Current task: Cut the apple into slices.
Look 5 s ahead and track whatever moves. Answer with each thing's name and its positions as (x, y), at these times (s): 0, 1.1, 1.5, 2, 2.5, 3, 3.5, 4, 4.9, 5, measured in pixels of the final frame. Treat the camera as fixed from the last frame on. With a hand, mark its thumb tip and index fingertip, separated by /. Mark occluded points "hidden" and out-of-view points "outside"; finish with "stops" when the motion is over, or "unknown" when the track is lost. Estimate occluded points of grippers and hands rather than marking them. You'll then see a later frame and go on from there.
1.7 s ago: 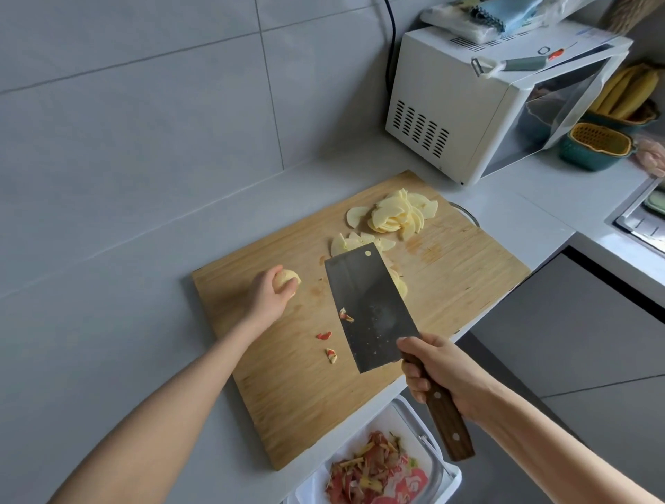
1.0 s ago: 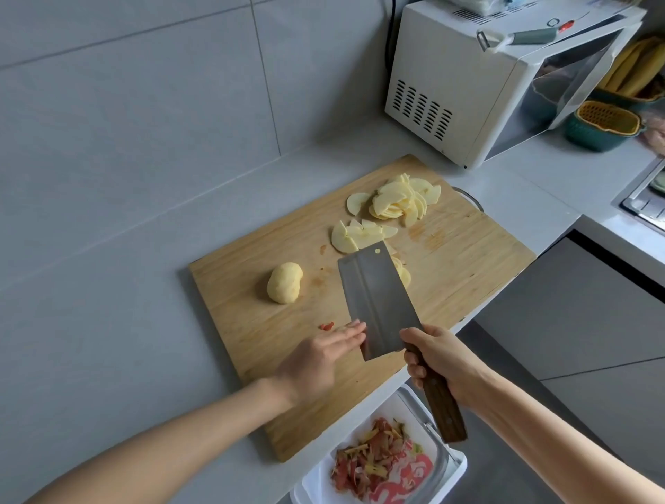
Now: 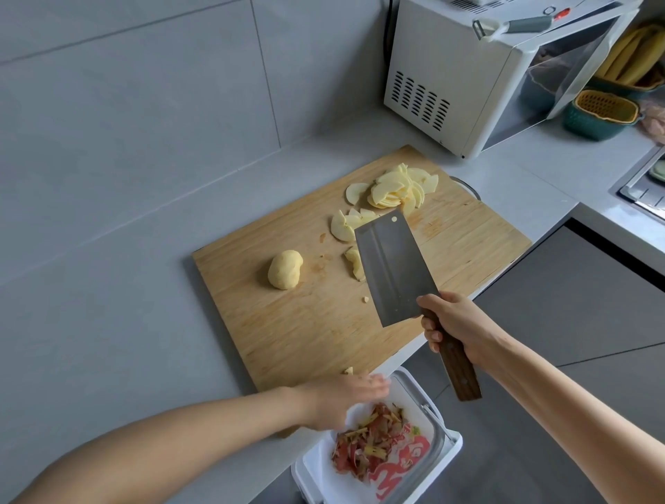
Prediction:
cleaver with wooden handle: (405, 285) (362, 284) (337, 269) (325, 261) (321, 258) (317, 257) (317, 258) (317, 255) (323, 252) (317, 252)
peeled apple piece: (285, 269) (287, 265) (306, 274) stops
left hand: (340, 389)/(393, 372) (296, 276)/(277, 243) (313, 276)/(297, 260) (307, 279)/(317, 266) (301, 287)/(302, 277) (301, 286)/(309, 272) (300, 286)/(307, 272) stops
right hand: (414, 304)/(419, 311) (375, 298)/(372, 309) (357, 289)/(361, 306) (349, 278)/(351, 293) (337, 278)/(340, 289) (336, 278)/(339, 289) (337, 282)/(339, 295) (331, 278)/(335, 291) (339, 281)/(341, 293) (336, 282)/(340, 295)

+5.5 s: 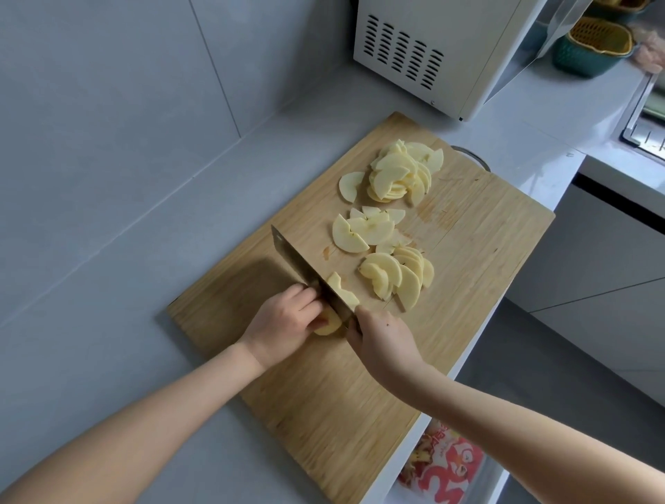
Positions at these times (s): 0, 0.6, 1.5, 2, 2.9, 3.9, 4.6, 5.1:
peeled apple piece: (324, 317) (323, 317) (320, 313) (318, 318) (319, 320) (314, 322) (312, 327) (312, 327)
left hand: (323, 319)/(316, 313) (321, 324)/(321, 308) (315, 326)/(317, 313) (315, 320)/(317, 315) (313, 328)/(315, 314) (314, 331)/(315, 317) (316, 317)/(316, 315) (318, 322)/(314, 315)
right hand: (351, 319)/(360, 334) (360, 320)/(369, 338) (361, 320)/(364, 336) (349, 315)/(357, 331) (359, 326)/(365, 345) (354, 323)/(361, 340) (339, 313)/(348, 329) (350, 324)/(354, 342)

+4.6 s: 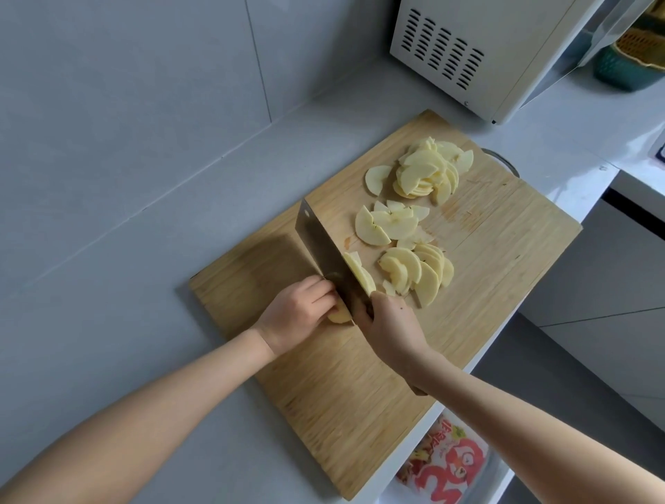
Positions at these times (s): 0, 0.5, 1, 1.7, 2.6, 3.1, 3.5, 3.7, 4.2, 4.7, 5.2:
cleaver with wooden handle: (342, 276) (344, 281) (343, 272) (364, 241) (391, 252) (398, 260) (445, 261) (463, 245) (373, 270) (341, 281) (332, 281)
left hand: (333, 304)/(333, 303) (335, 310)/(331, 303) (324, 305)/(328, 302) (360, 275)/(351, 266) (434, 256)/(442, 238) (417, 241)/(418, 222) (368, 219)/(367, 210) (373, 213)/(360, 215) (315, 288)/(312, 286) (326, 292)/(318, 289) (324, 296)/(318, 293)
right hand: (357, 302)/(364, 319) (369, 313)/(371, 331) (360, 303)/(364, 323) (386, 283)/(397, 304) (422, 304)/(447, 282) (437, 310)/(448, 294) (493, 297)/(498, 286) (505, 273)/(515, 271) (401, 299)/(405, 324) (366, 314)/(372, 336) (360, 316)/(364, 334)

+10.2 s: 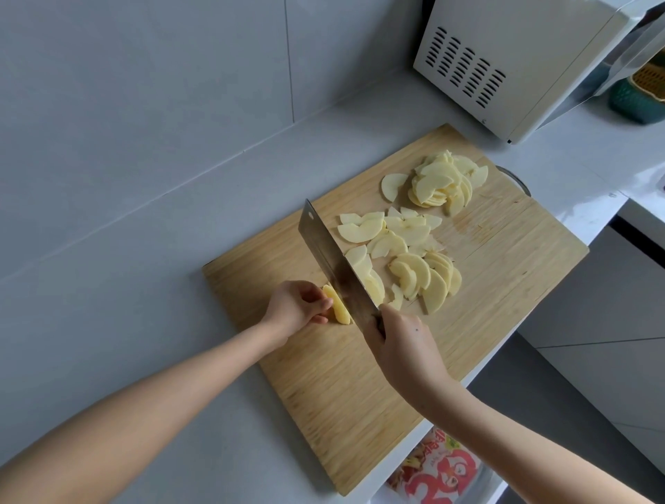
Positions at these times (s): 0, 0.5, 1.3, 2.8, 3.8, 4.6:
cleaver with wooden handle: (350, 286) (346, 285) (342, 280) (363, 275) (422, 299) (542, 233)
left hand: (332, 300)/(326, 302) (330, 302)/(325, 302) (329, 304)/(324, 304) (323, 276)/(315, 284) (382, 238)/(373, 239) (348, 210)/(341, 186)
right hand: (370, 315)/(377, 334) (365, 316)/(368, 331) (364, 317)/(372, 340) (393, 317)/(403, 299) (476, 340)/(476, 322) (524, 265)/(534, 259)

